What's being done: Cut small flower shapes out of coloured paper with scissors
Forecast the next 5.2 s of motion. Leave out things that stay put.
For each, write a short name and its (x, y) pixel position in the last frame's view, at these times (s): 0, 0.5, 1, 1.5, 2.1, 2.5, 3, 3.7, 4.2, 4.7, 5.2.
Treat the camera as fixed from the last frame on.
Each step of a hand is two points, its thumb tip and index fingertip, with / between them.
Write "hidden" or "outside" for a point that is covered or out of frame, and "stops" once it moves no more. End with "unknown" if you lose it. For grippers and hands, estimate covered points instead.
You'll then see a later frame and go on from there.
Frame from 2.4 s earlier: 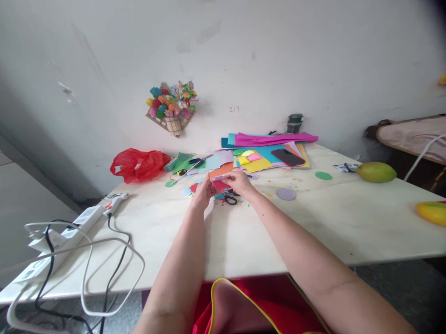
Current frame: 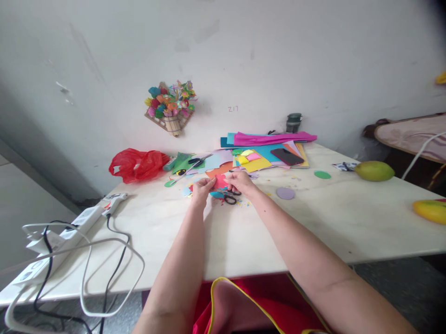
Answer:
red paper flower: (220, 182) (222, 180) (221, 181) (212, 178) (209, 177) (209, 177) (210, 178) (211, 179) (212, 180) (214, 181) (214, 184)
black-handled scissors: (229, 195) (229, 195) (229, 195) (229, 195) (226, 196) (224, 196) (225, 192) (229, 185) (228, 185) (230, 187) (226, 186)
right hand: (224, 181)/(227, 183) (226, 177)/(228, 180) (226, 180)/(226, 185) (230, 195)/(227, 188) (227, 200)/(225, 193) (227, 201)/(223, 194) (227, 198)/(224, 194) (219, 184)/(221, 185) (219, 185)/(223, 186) (221, 184)/(225, 189) (221, 185)/(226, 191)

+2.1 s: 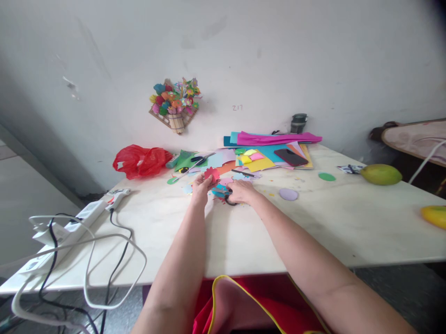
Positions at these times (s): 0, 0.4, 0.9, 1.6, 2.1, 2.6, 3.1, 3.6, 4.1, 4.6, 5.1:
red paper flower: (211, 175) (212, 176) (213, 176) (214, 177) (215, 178) stops
black-handled scissors: (228, 195) (226, 194) (227, 191) (232, 184) (230, 184) (233, 186) (229, 185) stops
right hand: (229, 200)/(227, 192) (228, 200)/(225, 193) (229, 197)/(226, 193) (221, 183)/(223, 184) (221, 184)/(225, 185) (223, 183)/(227, 188) (223, 184)/(228, 190) (222, 188)/(230, 191) stops

